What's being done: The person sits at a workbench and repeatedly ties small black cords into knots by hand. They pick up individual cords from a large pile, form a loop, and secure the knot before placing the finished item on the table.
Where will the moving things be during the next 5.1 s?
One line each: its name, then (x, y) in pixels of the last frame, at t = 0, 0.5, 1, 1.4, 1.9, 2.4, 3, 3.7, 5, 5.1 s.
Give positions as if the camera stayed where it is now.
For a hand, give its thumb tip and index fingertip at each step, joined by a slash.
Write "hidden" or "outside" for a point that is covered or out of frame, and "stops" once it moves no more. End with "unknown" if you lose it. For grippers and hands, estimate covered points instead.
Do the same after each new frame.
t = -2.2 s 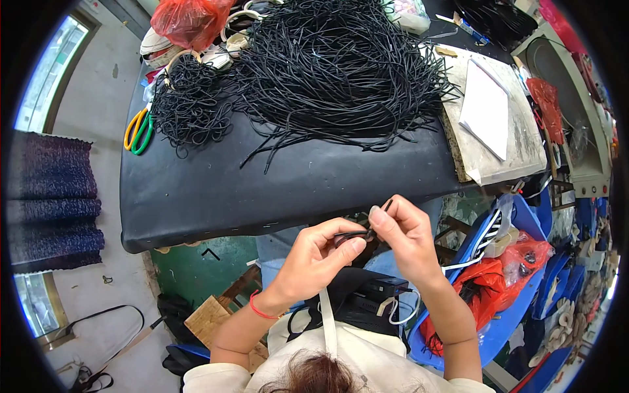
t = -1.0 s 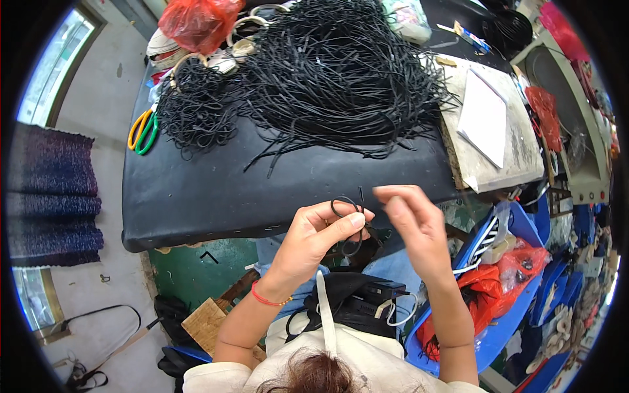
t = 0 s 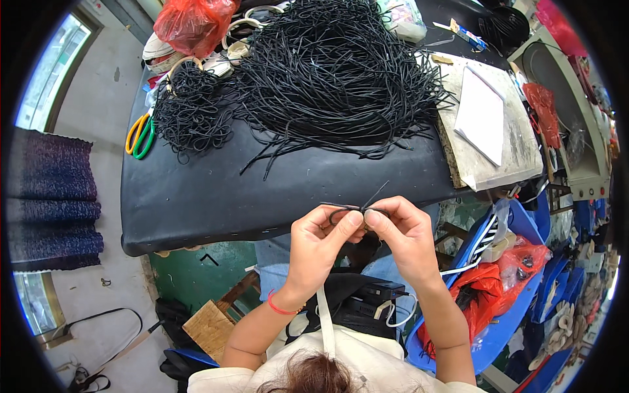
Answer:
black cord: (360, 210) (359, 210) (203, 176) (202, 170) stops
black cord: hidden hidden hidden (338, 149) (316, 153) (359, 184) (322, 178) (349, 208) (339, 189) (345, 189)
left hand: (354, 215)/(357, 211) (353, 213)/(354, 215) (211, 179)/(209, 179) (275, 175)/(270, 161) (304, 166)/(306, 148) (329, 211)/(340, 211) (318, 186)/(328, 182) (336, 211)/(344, 205) (319, 199)/(316, 182) (324, 202)/(316, 177)
right hand: (371, 220)/(367, 214) (371, 217)/(362, 213) (386, 152)/(385, 145) (347, 153)/(349, 149) (334, 162)/(332, 153) (384, 176)/(389, 165) (356, 207)/(353, 193) (377, 218)/(370, 205) (346, 209)/(357, 209) (349, 207)/(360, 204)

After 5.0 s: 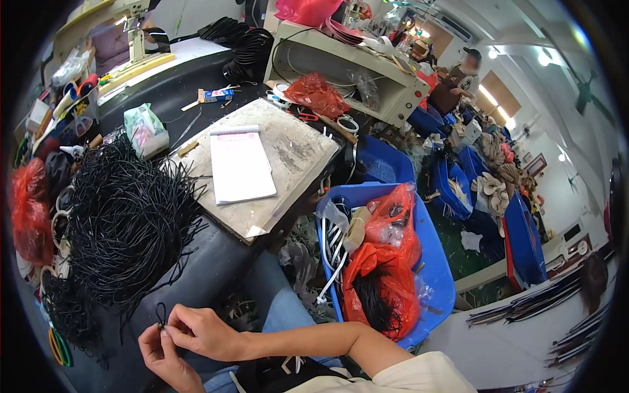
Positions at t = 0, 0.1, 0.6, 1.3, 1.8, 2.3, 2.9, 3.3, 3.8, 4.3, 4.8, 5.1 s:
black cord: (162, 318) (164, 317) (191, 333) (195, 322) (183, 324) (169, 321) (184, 333) (171, 327) (194, 329) (190, 323) (138, 342) hidden
left hand: (162, 331)/(152, 322) (164, 332)/(148, 320) (195, 342)/(173, 319) (201, 338)/(194, 327) (182, 331)/(187, 327) (165, 325)/(169, 313) (180, 335)/(191, 329) (171, 332)/(176, 322) (194, 334)/(197, 325) (183, 330)/(185, 322) (142, 345)/(144, 344) (101, 349)/(87, 346)
right hand: (169, 331)/(179, 324) (168, 329)/(177, 320) (177, 313)/(181, 316) (180, 300)/(186, 304) (190, 326)/(185, 323) (187, 334)/(184, 331) (172, 312)/(177, 325) (176, 296)/(178, 305) (183, 316)/(185, 313) (186, 291)/(193, 314) (173, 318)/(175, 313) (150, 285)/(154, 287)

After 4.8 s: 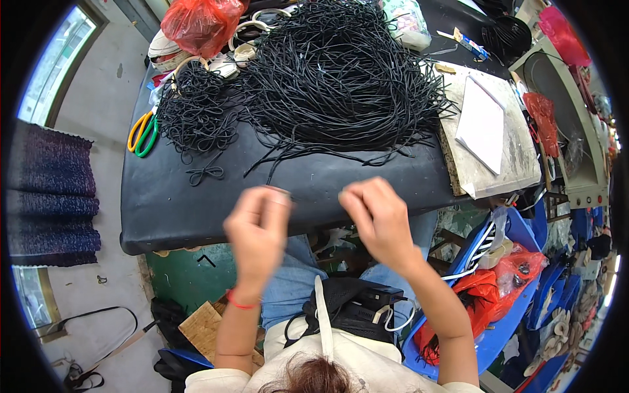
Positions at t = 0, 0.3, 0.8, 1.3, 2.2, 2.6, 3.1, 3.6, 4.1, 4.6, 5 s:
black cord: hidden (332, 150) (302, 179) (312, 182) (329, 199) (339, 208) (339, 200) (347, 199) (337, 209) (358, 221) (353, 223)
left hand: (280, 197)/(282, 198) (213, 166)/(197, 152) (277, 193)/(276, 185) (312, 192)/(325, 188) (325, 200)/(336, 201) (329, 202)/(336, 199) (333, 206)/(339, 191) (338, 208)/(338, 193) (337, 218)/(324, 184) (354, 230)/(352, 218) (349, 230)/(350, 224)
right hand: (348, 200)/(355, 197) (340, 150)/(343, 155) (330, 172)/(326, 160) (335, 194)/(335, 184) (351, 207)/(347, 195) (360, 228)/(356, 216) (352, 226)/(343, 214) (350, 209)/(354, 211) (345, 208)/(355, 184) (358, 193)/(356, 200) (351, 208)/(358, 223)

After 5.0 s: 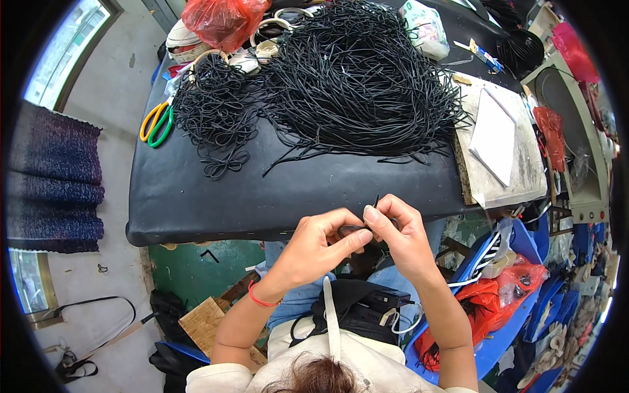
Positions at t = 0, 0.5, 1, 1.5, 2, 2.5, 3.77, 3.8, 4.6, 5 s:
black cord: (369, 226) (375, 222) (358, 213) (357, 189) (360, 199) (385, 218) (373, 201) (371, 203) (365, 212) (241, 161)
left hand: (364, 233)/(364, 227) (369, 236)/(371, 234) (356, 215)/(357, 215) (346, 195)/(344, 190) (352, 206)/(359, 203) (381, 219)/(388, 222) (370, 212)/(373, 210) (367, 212)/(370, 210) (321, 188)/(354, 205) (251, 166)/(248, 165)
right hand: (368, 211)/(373, 226) (378, 195)/(383, 214) (374, 213)/(370, 214) (363, 200)/(357, 205) (388, 204)/(385, 201) (392, 195)/(380, 207) (384, 199)/(385, 206) (384, 201)/(385, 209) (408, 186)/(369, 202) (376, 182)/(378, 177)

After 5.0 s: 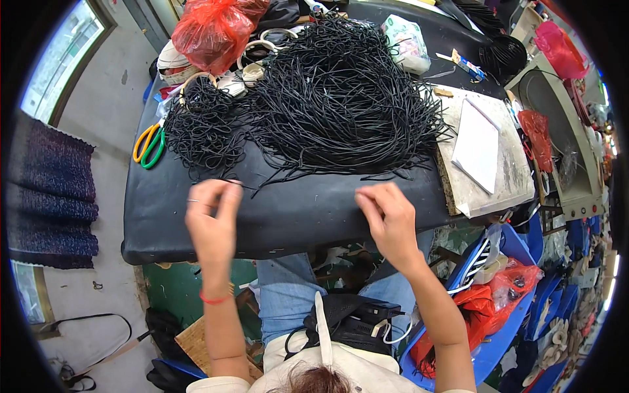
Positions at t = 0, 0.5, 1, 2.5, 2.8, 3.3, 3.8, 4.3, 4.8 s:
black cord: hidden (329, 180) (341, 230) (340, 224) (344, 239) (344, 231) (344, 228) (340, 240) (356, 238)
left hand: (241, 188)/(239, 187) (301, 204)/(304, 189) (332, 231)/(338, 231) (334, 231)/(342, 231) (332, 238)/(336, 234) (336, 234)/(345, 224) (338, 236)/(334, 220) (341, 249)/(330, 213) (351, 248)/(351, 238)
right hand: (360, 200)/(362, 195) (345, 193)/(340, 187) (365, 235)/(356, 217) (355, 232)/(355, 224) (365, 238)/(360, 230) (349, 256)/(342, 245) (347, 235)/(353, 234) (349, 232)/(351, 231) (361, 217)/(357, 224)

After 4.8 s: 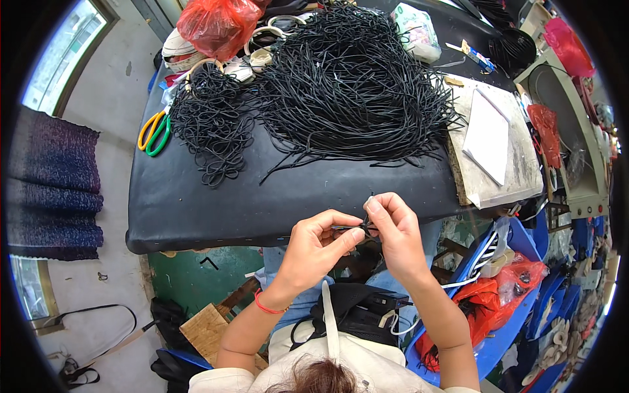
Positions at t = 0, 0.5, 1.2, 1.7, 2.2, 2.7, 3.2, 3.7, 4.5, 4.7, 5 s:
black cord: (366, 225) (364, 231) (358, 218) (365, 225) (363, 216) (369, 225) (358, 205) (360, 208) (368, 222) (355, 210) (363, 223)
left hand: (360, 234)/(361, 225) (362, 240)/(366, 235) (354, 222)/(355, 225) (363, 232)/(366, 230) (375, 226)/(369, 201) (366, 225)/(376, 225) (352, 207)/(359, 201) (355, 211)/(358, 211) (362, 226)/(364, 221) (345, 216)/(350, 209) (353, 223)/(359, 216)
right hand: (371, 203)/(367, 210) (372, 207)/(373, 225) (366, 226)/(361, 221) (372, 209)/(371, 221) (385, 193)/(378, 211) (378, 203)/(367, 210) (381, 210)/(372, 208) (366, 222)/(363, 217) (371, 200)/(373, 214) (382, 192)/(365, 207) (371, 201)/(367, 214)

